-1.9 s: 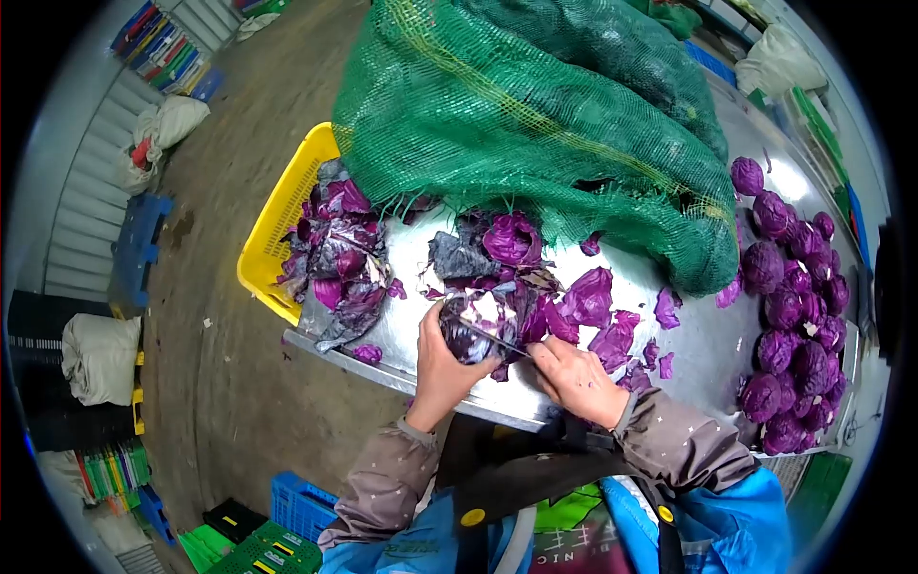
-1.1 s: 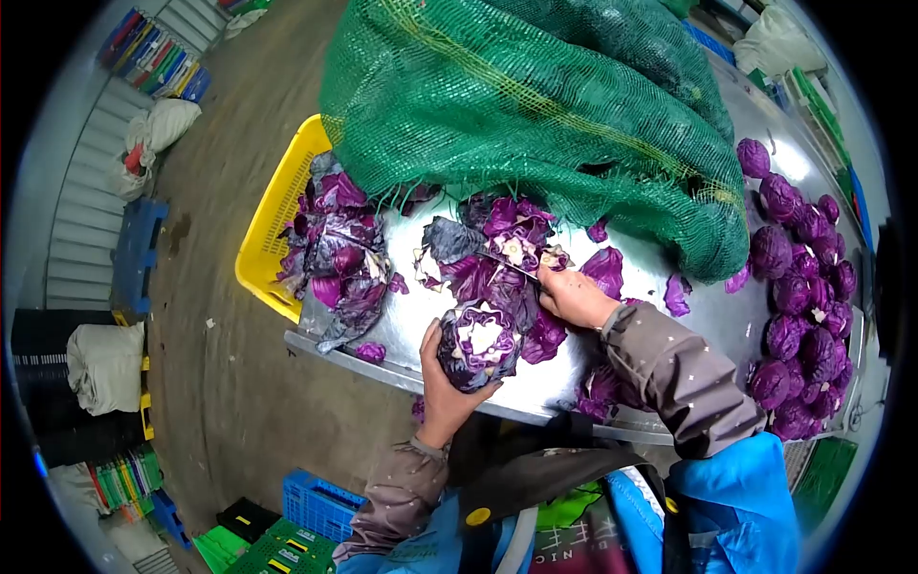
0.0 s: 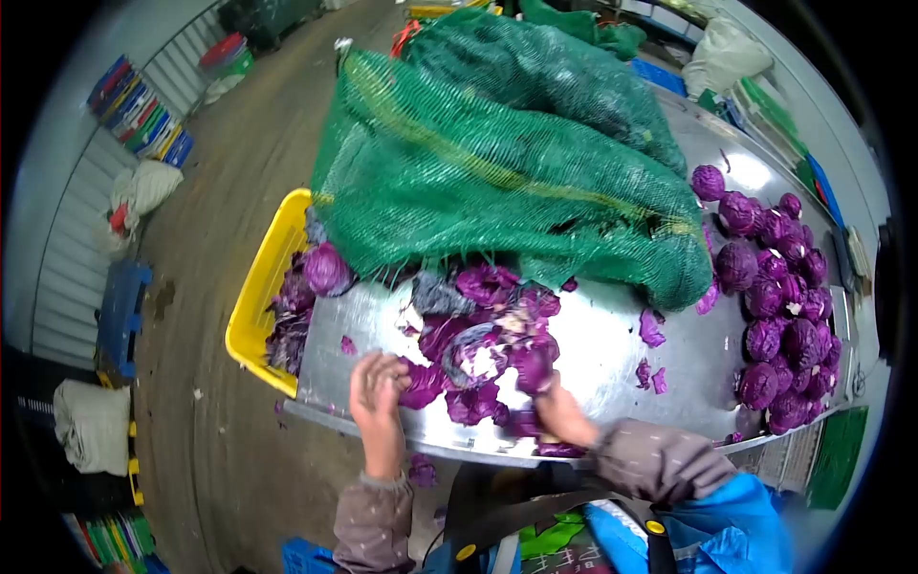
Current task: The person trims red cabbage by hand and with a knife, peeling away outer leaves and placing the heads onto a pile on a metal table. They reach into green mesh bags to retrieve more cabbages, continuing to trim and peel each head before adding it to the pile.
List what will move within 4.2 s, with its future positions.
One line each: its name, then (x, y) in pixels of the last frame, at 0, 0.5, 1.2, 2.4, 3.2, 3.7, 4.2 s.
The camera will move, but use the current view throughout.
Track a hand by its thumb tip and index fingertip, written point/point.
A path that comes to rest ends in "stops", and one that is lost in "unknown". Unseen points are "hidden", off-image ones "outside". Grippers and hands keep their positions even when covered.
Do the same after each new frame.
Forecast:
curved knife with wooden handle: (512, 365) (478, 372) hidden (537, 378) (546, 329) (499, 365) (486, 363)
red cabbage head: hidden hidden (558, 209) (487, 372) (476, 387) (484, 386) (463, 391)
green mesh bag with yellow stripe: (502, 187) (502, 187) (516, 174) (507, 192) stops
left hand: (389, 377)/(378, 351) (525, 272)/(522, 254) (535, 194)/(528, 209) (500, 394)/(453, 341) (491, 417)/(450, 366) (505, 406)/(460, 363) (477, 411)/(425, 372)
right hand: (538, 393)/(547, 377) (484, 391)/(477, 374) (585, 185)/(586, 193) (547, 397)/(541, 375) (553, 345)/(553, 330) (527, 385)/(512, 361) (511, 385)/(495, 365)

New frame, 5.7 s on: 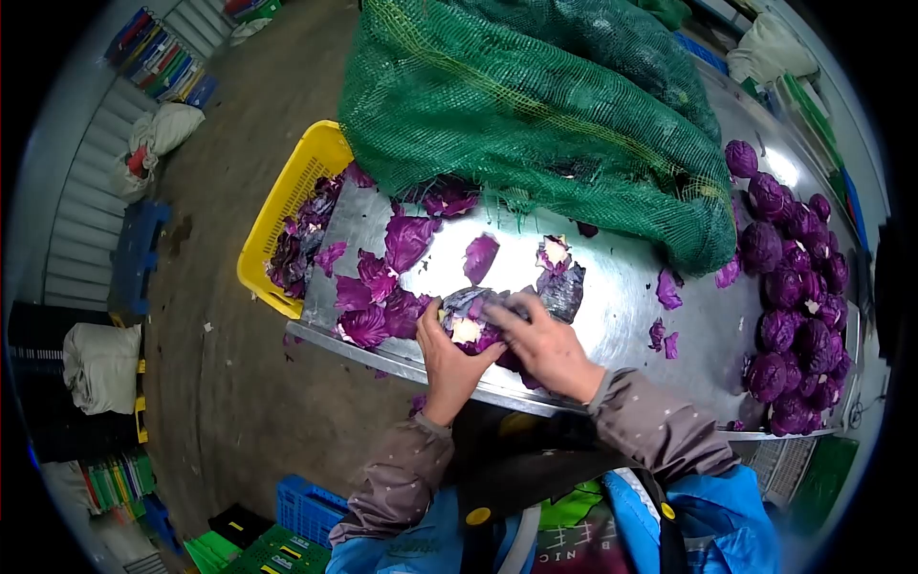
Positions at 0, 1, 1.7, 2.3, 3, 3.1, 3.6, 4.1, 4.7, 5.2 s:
curved knife with wooden handle: (496, 307) (499, 294) (533, 276) (516, 304) (527, 334) (564, 296) (498, 340) (598, 259) (552, 279) (537, 299)
red cabbage head: (470, 323) (490, 320) (472, 340) (481, 332) (484, 324) (481, 323) (479, 323) (476, 330) (481, 321) (510, 311)
left hand: (499, 343)/(436, 301) (512, 334)/(462, 288) (487, 371)/(435, 315) (483, 332)/(460, 309) (443, 322)/(465, 310) (435, 323)/(462, 310) (432, 326)/(468, 311) (418, 338)/(458, 308) (432, 316)/(472, 299) (531, 335)/(484, 282)
right hand: (509, 339)/(490, 309) (523, 322)/(510, 294) (527, 297)/(529, 286) (520, 336)/(537, 329) (517, 347)/(536, 333) (556, 307)/(560, 301) (515, 353)/(535, 337) (575, 273)/(570, 280) (532, 321)/(538, 292) (558, 335)/(546, 298)

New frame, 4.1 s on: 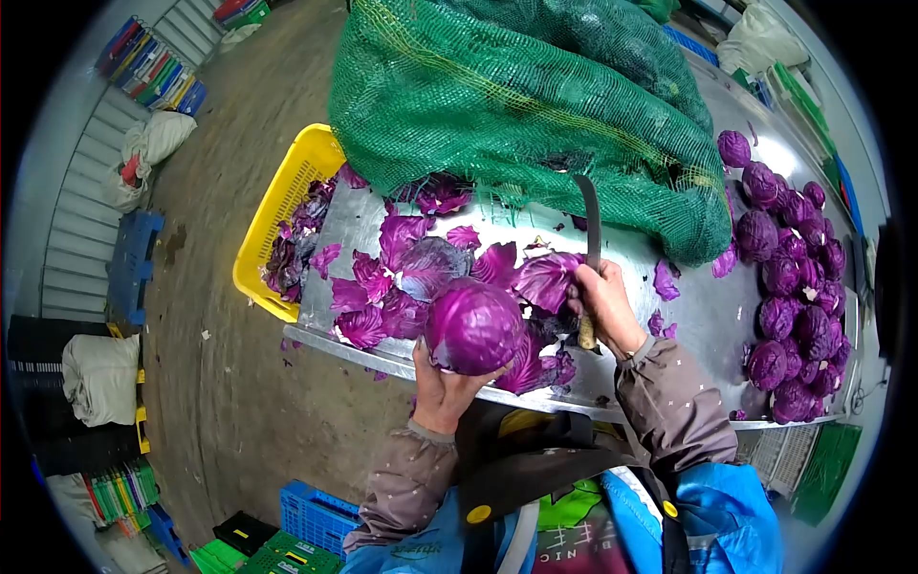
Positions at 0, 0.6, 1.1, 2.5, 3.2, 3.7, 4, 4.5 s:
curved knife with wooden handle: (594, 251) (549, 273) (534, 293) (529, 311) (518, 278) (510, 257) (506, 246) (527, 264)
red cabbage head: (473, 327) (478, 318) (507, 307) (487, 306) (502, 302) (496, 317) (487, 322) (494, 318)
left hand: (416, 337)/(455, 305) (428, 314)/(469, 296) (529, 330)/(480, 278) (507, 328)/(463, 278) (522, 326)/(480, 274) (513, 346)/(467, 289) (505, 351)/(456, 298) (515, 345)/(457, 301)
right hand: (571, 267)/(566, 274) (529, 315)/(535, 286) (556, 329)/(543, 293) (551, 331)/(552, 315) (530, 277)/(532, 263) (525, 294)/(491, 275) (522, 263)/(514, 242) (534, 285)/(533, 266)

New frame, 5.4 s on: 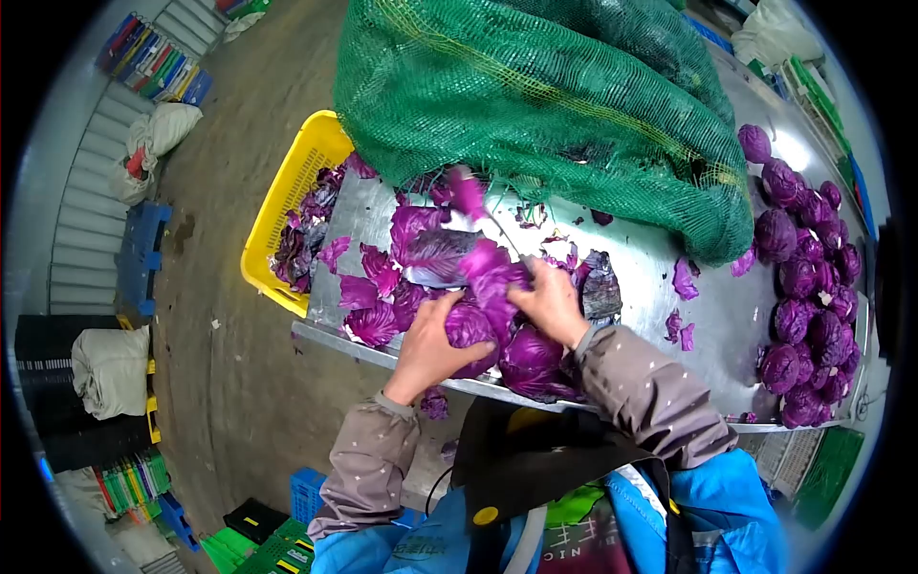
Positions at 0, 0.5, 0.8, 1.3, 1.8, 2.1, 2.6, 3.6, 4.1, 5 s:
curved knife with wooden handle: (514, 251) (522, 257) (527, 271) (645, 241) (572, 274) (577, 275) (573, 266) (540, 294) (571, 253) (730, 320)
red cabbage head: (470, 336) (469, 322) (497, 329) (505, 309) (538, 310) (554, 303) (564, 290) (533, 306) (537, 308) (741, 329)
left hand: (485, 349)/(454, 291) (481, 336)/(436, 271) (486, 323)/(458, 266) (440, 287)/(493, 270) (508, 314)/(492, 270) (566, 335)/(524, 277) (577, 313)/(542, 260) (552, 323)/(499, 271) (546, 336)/(510, 275) (710, 323)/(684, 293)
right hand: (508, 291)/(522, 272) (507, 320)/(535, 248) (525, 300)/(536, 287) (623, 265)/(626, 266) (566, 292)/(554, 286) (592, 307)/(584, 271) (600, 305)/(585, 264) (572, 321)/(556, 288) (563, 270)/(570, 250) (732, 324)/(710, 297)

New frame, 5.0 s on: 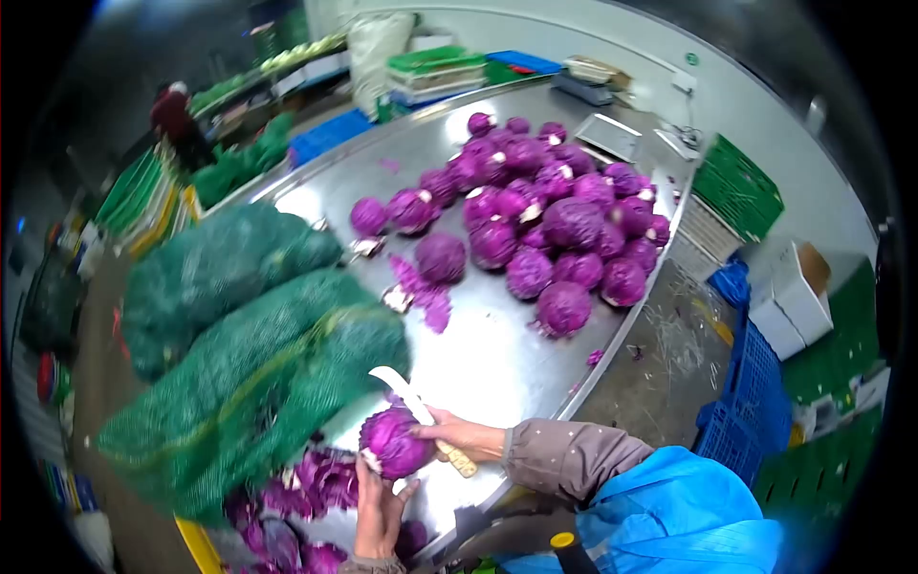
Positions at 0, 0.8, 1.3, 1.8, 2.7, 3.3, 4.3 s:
curved knife with wooden handle: (420, 412) (625, 144) (405, 315) (444, 306) (276, 477) (394, 490) (291, 494)
red cabbage head: (396, 442) (425, 187) stops
red cabbage head: hidden hidden (350, 328) (293, 413) (288, 511) (377, 524) (275, 529)
green mesh bag with yellow stripe: (265, 395) (265, 395) (267, 404) (276, 403) (240, 428) stops
left hand: (368, 471)/(371, 443) (301, 423)/(287, 413) (361, 367)/(366, 354) (342, 396)/(317, 360) (283, 531)/(286, 521) (353, 528)/(368, 512) (297, 529)/(246, 524)
right hand: (407, 429)/(398, 413) (610, 155)/(610, 152) (396, 317)/(398, 329) (429, 317)/(435, 318) (296, 512)/(274, 467) (411, 533)/(387, 485) (312, 499)/(304, 495)

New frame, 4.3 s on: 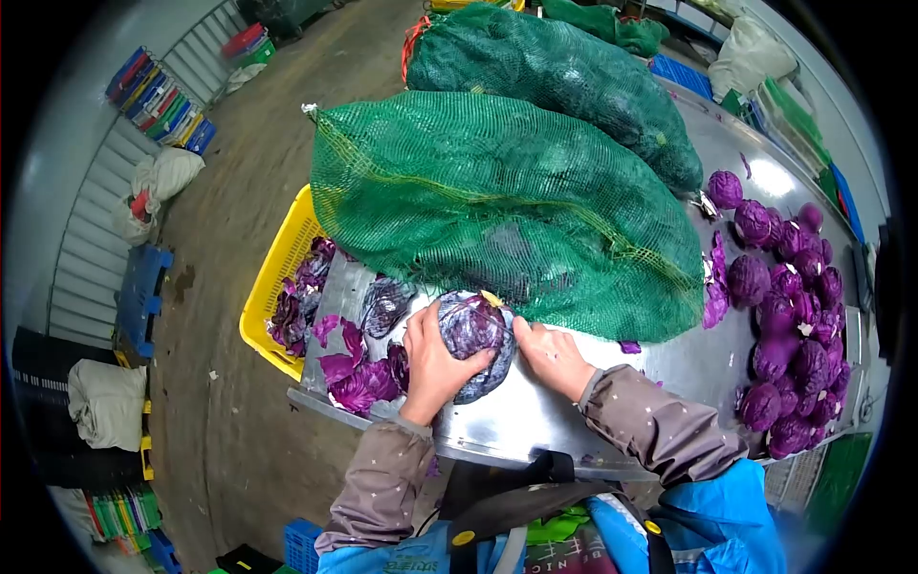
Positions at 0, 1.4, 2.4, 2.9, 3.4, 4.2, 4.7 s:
curved knife with wooden handle: (512, 319) (449, 332) (487, 308) (464, 346) (437, 315) (529, 350) (444, 362)
red cabbage head: (472, 337) (428, 375) (411, 378) (433, 375) (431, 365) (418, 393) (439, 378)
left hand: (485, 354)/(436, 302) (378, 383)/(320, 377) (415, 402)/(369, 358) (463, 393)/(400, 354) (466, 380)/(406, 339) (437, 406)/(376, 375) (468, 387)/(404, 351)
right hand: (528, 342)/(525, 332) (469, 359)/(454, 335) (492, 325)/(495, 307) (498, 375)/(474, 346) (459, 326)/(444, 301) (518, 377)/(521, 368) (471, 382)/(450, 357)

